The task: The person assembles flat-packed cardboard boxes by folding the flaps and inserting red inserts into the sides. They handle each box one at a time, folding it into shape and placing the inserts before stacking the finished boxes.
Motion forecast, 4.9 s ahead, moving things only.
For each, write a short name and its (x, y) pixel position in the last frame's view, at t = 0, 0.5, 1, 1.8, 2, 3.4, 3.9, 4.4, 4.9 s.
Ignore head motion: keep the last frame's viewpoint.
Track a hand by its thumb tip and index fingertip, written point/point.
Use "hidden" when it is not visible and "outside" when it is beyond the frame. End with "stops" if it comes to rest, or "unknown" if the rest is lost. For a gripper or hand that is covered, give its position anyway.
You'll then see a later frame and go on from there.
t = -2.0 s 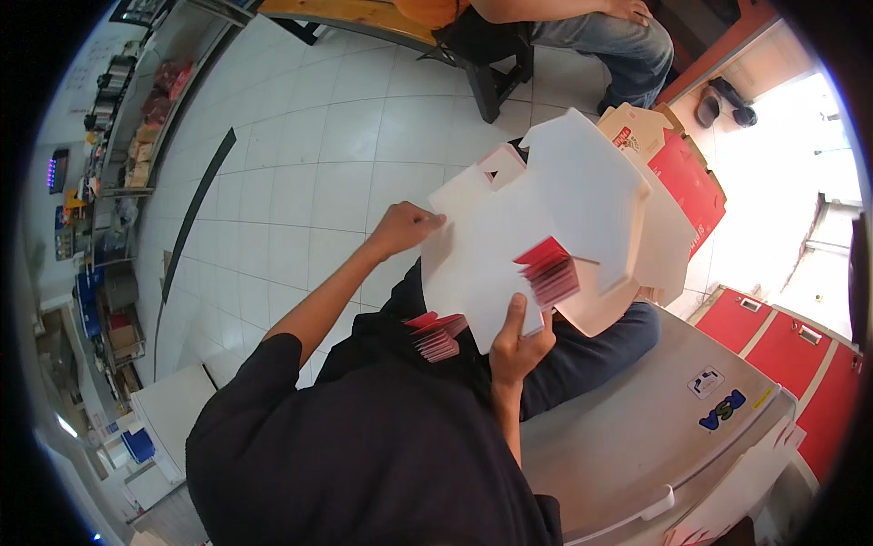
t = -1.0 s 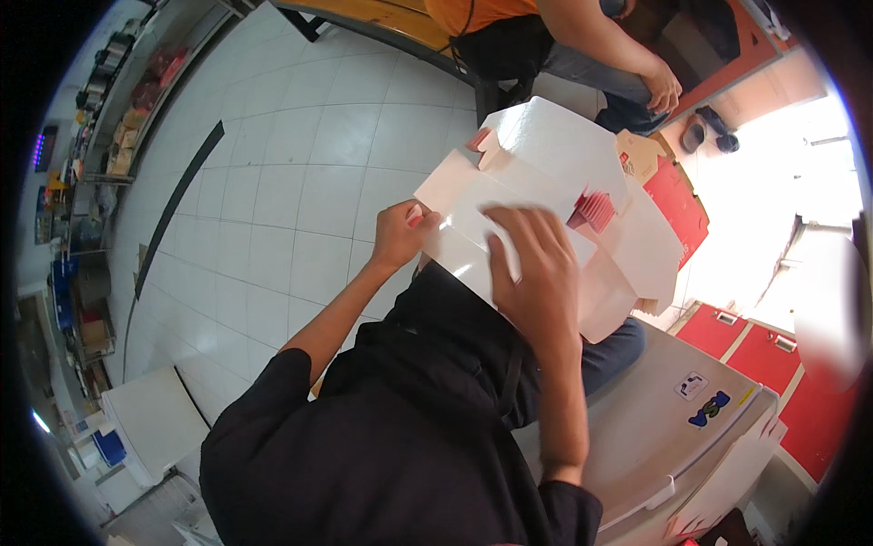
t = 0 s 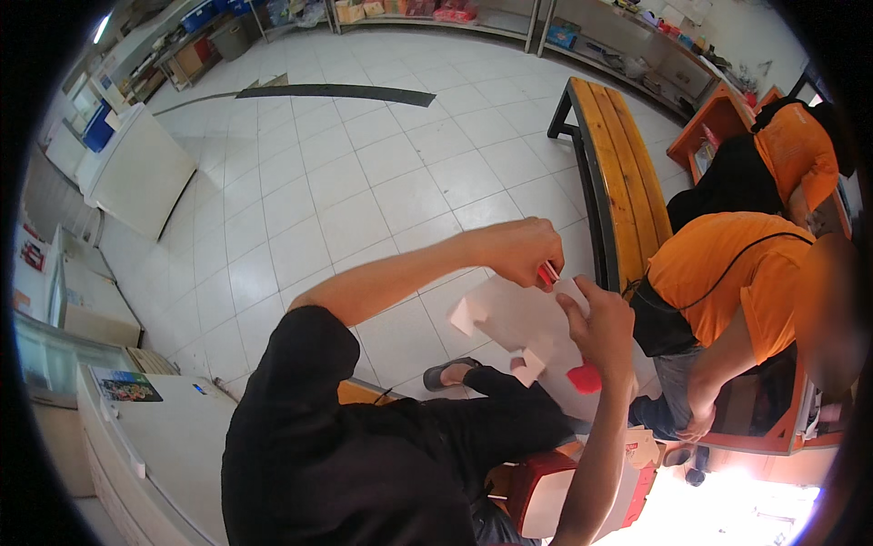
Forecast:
stack of flat red-and-white box blanks: (532, 332) (506, 417) (491, 417) (498, 423) (498, 424) (507, 415) (528, 396) (519, 404) (519, 403)
left hand: (542, 289)/(544, 278) (550, 341)/(550, 320) (530, 350)/(540, 343) (530, 353)/(540, 356) (516, 353)/(532, 358) (573, 348)/(556, 361) (579, 329)/(568, 339) (549, 367)/(553, 363) (528, 369)/(547, 364)
right hand: (561, 298)/(574, 288) (568, 355)/(581, 342) (556, 355)/(564, 355) (558, 363)/(564, 363) (552, 364)/(559, 364) (574, 388)/(588, 382) (584, 380)/(590, 371) (561, 415)/(569, 401) (559, 383)/(566, 385)

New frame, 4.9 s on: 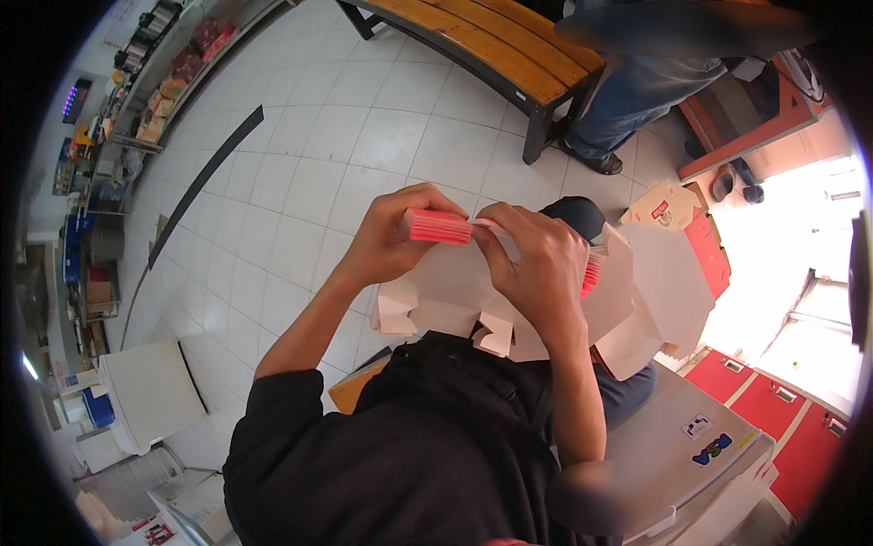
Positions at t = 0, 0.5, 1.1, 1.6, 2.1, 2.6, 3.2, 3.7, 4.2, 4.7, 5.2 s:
stack of flat red-and-white box blanks: (467, 280) (484, 284) (470, 292) (457, 302) (462, 294) (471, 290) (472, 297) (495, 220) (759, 282) (739, 266) (714, 258)
left hand: (450, 241)/(459, 221) (450, 259)/(452, 235) (425, 239)/(433, 259) (426, 276)/(424, 273) (428, 249)/(426, 243) (419, 249)/(427, 237) (437, 266)/(436, 245) (358, 193)/(373, 180) (703, 213)/(695, 199) (704, 171)/(694, 167) (601, 250)/(600, 233)
right hand: (479, 229)/(491, 223) (480, 230)/(490, 214) (468, 243)/(474, 223) (454, 253)/(461, 251) (456, 231)/(461, 224) (470, 222)/(471, 210) (450, 223)/(458, 216) (682, 336)/(688, 312) (708, 358)/(718, 339) (721, 315)/(726, 308) (696, 298)/(719, 293)

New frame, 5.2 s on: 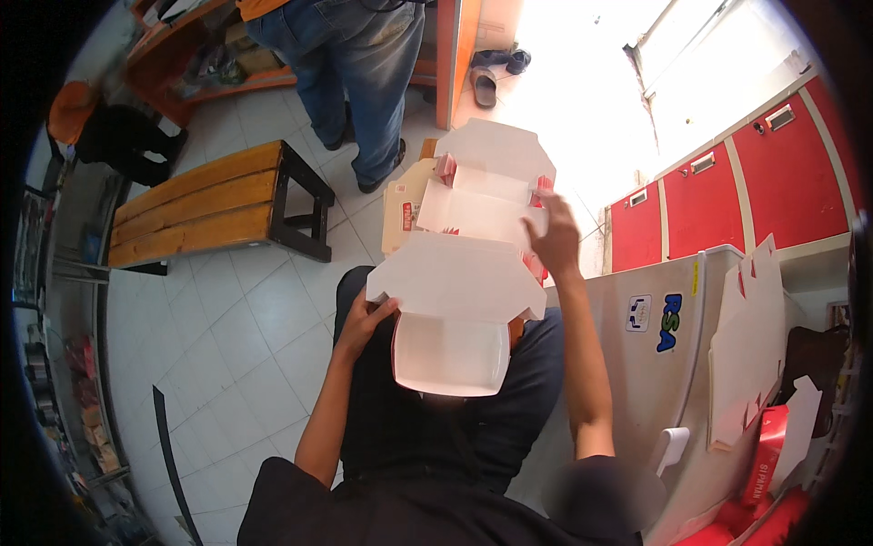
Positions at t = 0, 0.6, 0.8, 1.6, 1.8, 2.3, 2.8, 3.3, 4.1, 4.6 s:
red-and-white cardboard box: hidden hidden hidden hidden hidden (499, 204) (496, 202) (498, 202) (510, 166) (414, 217)
nested stack of folded open boxes: (453, 317) (453, 317) (453, 317) (453, 317) (453, 317) (453, 317) (453, 330) (460, 346) (460, 346) (446, 362)
left hand: (395, 300)/(392, 280) (391, 290)/(395, 270) (392, 282)/(398, 266) (366, 279)/(383, 255) (375, 277)/(394, 257) (350, 255)/(384, 218) (371, 290)/(384, 322) (438, 299)/(441, 270) (429, 291)/(438, 268) (291, 205)/(332, 190)
right hand: (526, 221)/(540, 193) (494, 242)/(487, 235) (500, 244)/(486, 235) (505, 231)/(497, 221) (513, 223)/(507, 218) (503, 253)/(501, 246) (514, 255)/(506, 249) (521, 253)/(515, 246) (561, 209)/(558, 202) (426, 331)/(413, 322)

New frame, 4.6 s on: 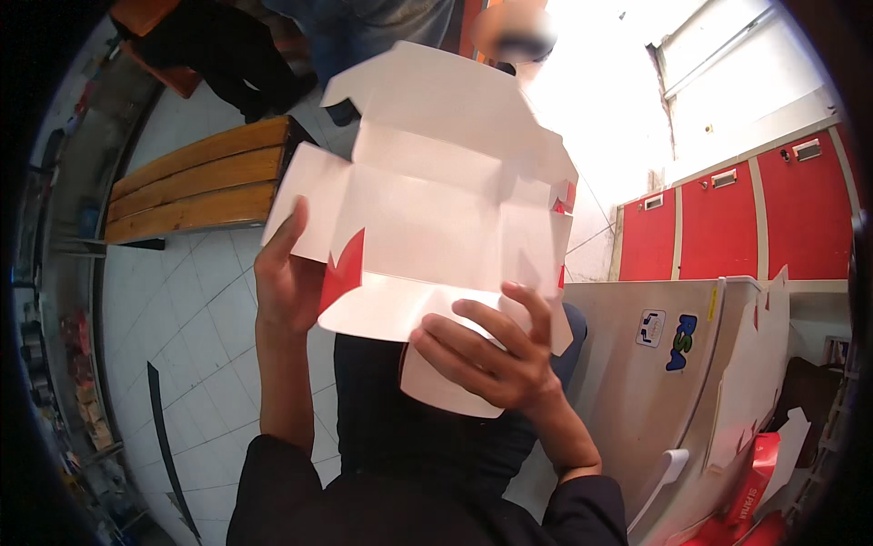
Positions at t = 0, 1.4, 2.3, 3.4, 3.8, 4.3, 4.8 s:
red-and-white cardboard box: (430, 218) (221, 370) (214, 340) (301, 393) (300, 395) (325, 350) (317, 409)
left hand: (289, 201)/(336, 181) (236, 354)/(231, 332) (237, 368)/(248, 330) (267, 366)/(251, 326) (218, 449)/(241, 356) (313, 439)/(295, 400) (327, 435)/(332, 413)
right hand: (438, 345)/(426, 337) (318, 386)/(302, 323) (301, 367)/(300, 348) (303, 412)/(286, 378) (337, 427)/(325, 352) (414, 326)/(425, 267) (328, 441)/(297, 382)

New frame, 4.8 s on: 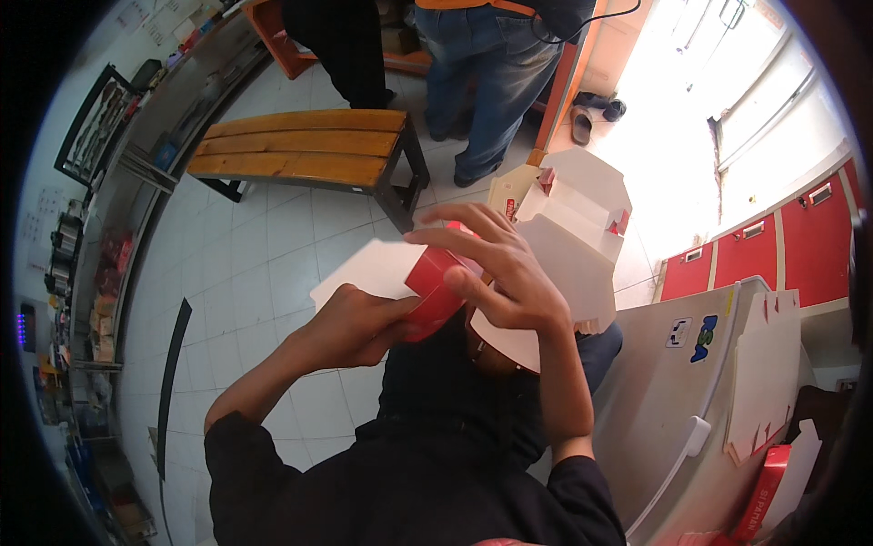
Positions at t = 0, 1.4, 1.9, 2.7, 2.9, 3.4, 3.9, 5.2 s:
red-and-white cardboard box: (423, 287) (443, 321) (386, 222) (412, 246) (427, 234) (504, 323) (493, 268) (521, 314)
left hand: (403, 338)/(421, 311) (440, 303)/(450, 315) (359, 250)/(390, 228) (425, 261)/(447, 232) (418, 259)/(446, 227) (358, 338)/(424, 271) (443, 313)/(459, 261) (468, 353)/(481, 346)
right hand: (453, 274)/(426, 248) (466, 293)/(442, 281) (424, 304)/(416, 290) (473, 294)/(477, 244) (464, 288)/(465, 249) (509, 331)/(528, 260) (578, 289)/(579, 249) (561, 333)/(577, 324)

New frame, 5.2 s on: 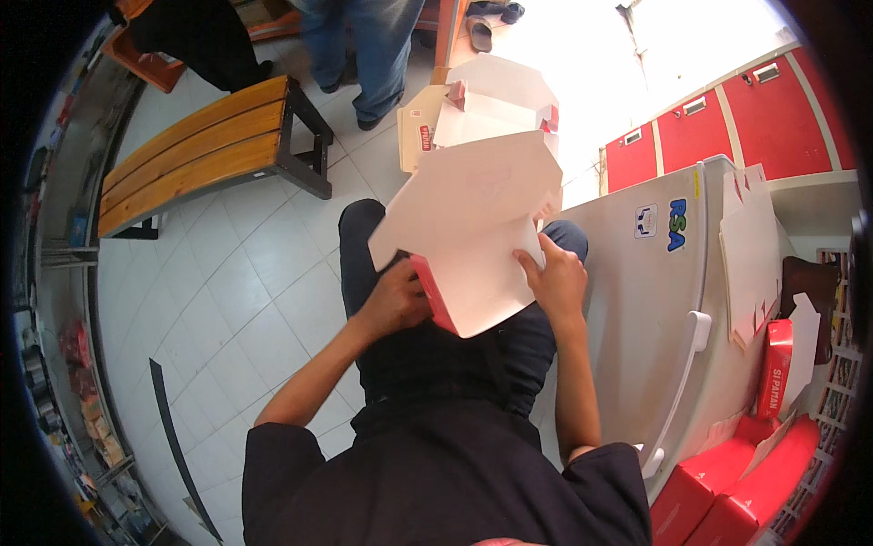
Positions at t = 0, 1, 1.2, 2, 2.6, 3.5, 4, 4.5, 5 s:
red-and-white cardboard box: (475, 246) (485, 235) (483, 235) (487, 234) (489, 225) (481, 236) (470, 234) stops
left hand: (432, 304)/(443, 293) (453, 315)/(447, 300) (455, 314)/(448, 303) (456, 318)/(449, 310) (452, 308)/(440, 266) (444, 279)/(428, 254) (411, 214)/(411, 224) (414, 215)/(407, 228) (425, 219)/(411, 226)
right hand: (524, 254)/(538, 239) (545, 247)/(555, 231) (532, 259)/(546, 235) (481, 317)/(468, 273) (448, 263)/(463, 259) (524, 211)/(533, 209) (533, 239)/(524, 245) stops

